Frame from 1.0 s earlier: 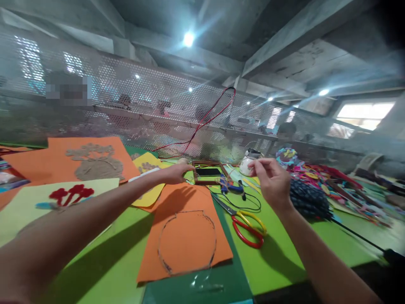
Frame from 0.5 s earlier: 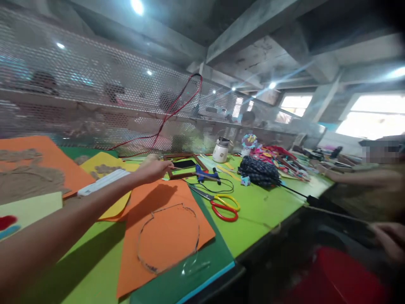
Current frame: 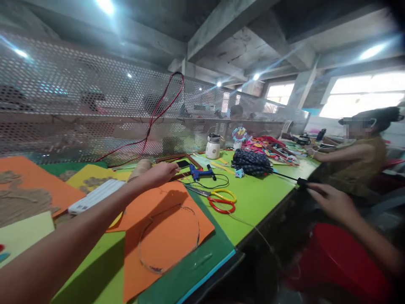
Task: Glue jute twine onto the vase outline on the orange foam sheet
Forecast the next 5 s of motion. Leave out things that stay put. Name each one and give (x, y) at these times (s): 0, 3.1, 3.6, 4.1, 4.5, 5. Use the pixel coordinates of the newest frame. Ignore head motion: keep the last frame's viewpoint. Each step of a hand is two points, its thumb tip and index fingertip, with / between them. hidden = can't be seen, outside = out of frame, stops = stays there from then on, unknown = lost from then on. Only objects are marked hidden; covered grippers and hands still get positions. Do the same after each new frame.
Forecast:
strand of jute twine: (244, 221) (171, 208) (119, 242) (135, 212) (157, 199) (155, 201)
left hand: (177, 170)/(175, 175) (114, 203)/(127, 185) unknown
right hand: (304, 190)/(298, 189) (214, 184)/(221, 193) (168, 184)/(172, 192) (150, 199)/(156, 205) (162, 200)/(161, 203) (170, 193)/(167, 199)

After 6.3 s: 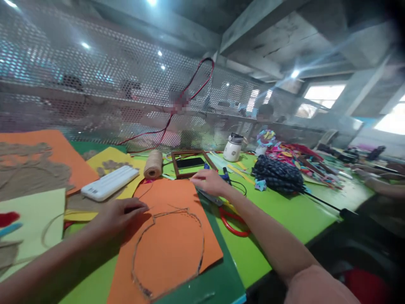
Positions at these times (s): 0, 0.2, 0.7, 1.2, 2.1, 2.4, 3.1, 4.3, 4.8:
blue hot glue gun: (225, 177) (225, 177) (208, 173) (218, 158) (175, 201) (173, 206) (166, 214) (169, 211) (172, 208)
strand of jute twine: (166, 205) (165, 203) (162, 207) (162, 207) (158, 208) (157, 209) stops
left hand: (148, 208)/(148, 212) (148, 207)/(148, 210) (149, 208)/(148, 215) (147, 208)/(147, 215) (148, 210)/(148, 215) (148, 210)/(148, 216) (149, 211)/(151, 215) (149, 214)/(146, 222) (150, 213)/(149, 219)
right hand: (192, 181)/(191, 182) (219, 164)/(221, 170) (218, 179)/(213, 173) (216, 165)/(216, 165) (187, 211)/(187, 213) (183, 215)/(186, 217) (177, 221)/(181, 222) (179, 217)/(179, 219) (182, 216)/(188, 219)

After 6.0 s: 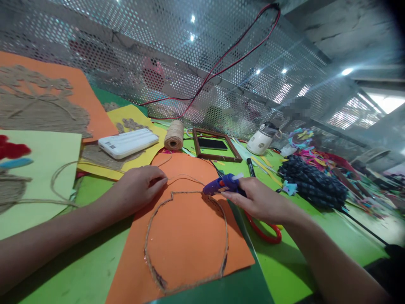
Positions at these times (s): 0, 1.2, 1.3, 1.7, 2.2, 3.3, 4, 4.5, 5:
blue hot glue gun: (222, 183) (223, 181) (225, 181) (219, 182) (225, 179) (231, 179) stops
right hand: (223, 194)/(228, 198) (225, 189)/(229, 195) (225, 188)/(228, 193) (222, 192)/(221, 196) (227, 188)/(228, 193) (231, 188)/(233, 190) (229, 189)/(227, 190) stops

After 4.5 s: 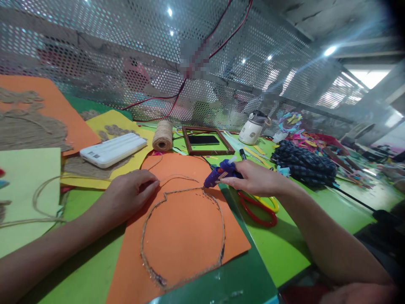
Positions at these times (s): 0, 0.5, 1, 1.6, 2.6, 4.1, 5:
blue hot glue gun: (221, 172) (221, 172) (214, 175) (202, 181) (197, 183) (204, 181) (222, 172)
right hand: (223, 181)/(221, 182) (223, 181)/(218, 182) (218, 184)/(221, 188) (203, 190)/(209, 193) (202, 193)/(209, 197) (207, 190)/(209, 192) (225, 180)/(230, 186)

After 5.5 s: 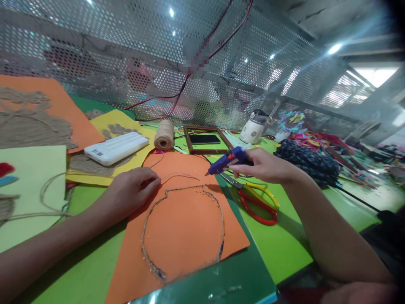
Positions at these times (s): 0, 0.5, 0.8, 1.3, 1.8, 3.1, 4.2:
blue hot glue gun: (228, 160) (228, 145) (221, 152) (229, 156) stops
strand of jute twine: (176, 176) (176, 175) (176, 175) (178, 170) (182, 175) (187, 187) (186, 188)
left hand: (160, 181)/(158, 186) (159, 180)/(157, 187) (157, 180)/(156, 187) (161, 179)/(161, 182) (162, 179)/(164, 181) (169, 188)/(165, 190) (166, 186)/(163, 190)
right hand: (231, 168)/(230, 172) (228, 150)/(227, 141) (228, 154)/(220, 146) (210, 162)/(210, 165) (201, 175)/(201, 177) (210, 177)/(205, 180) (208, 186)/(207, 193)

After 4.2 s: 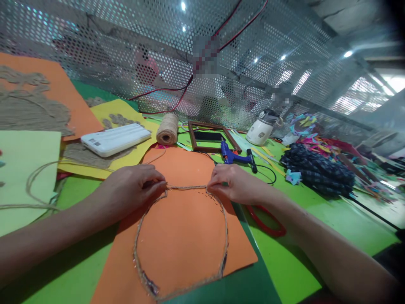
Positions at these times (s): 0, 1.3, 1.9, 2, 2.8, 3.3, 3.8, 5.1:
right hand: (212, 187)/(209, 195) (209, 187)/(211, 196) (209, 188)/(210, 196) (209, 189)/(210, 197) (212, 185)/(209, 190) (211, 188)/(207, 194) (212, 184)/(209, 189) (205, 188)/(201, 192)

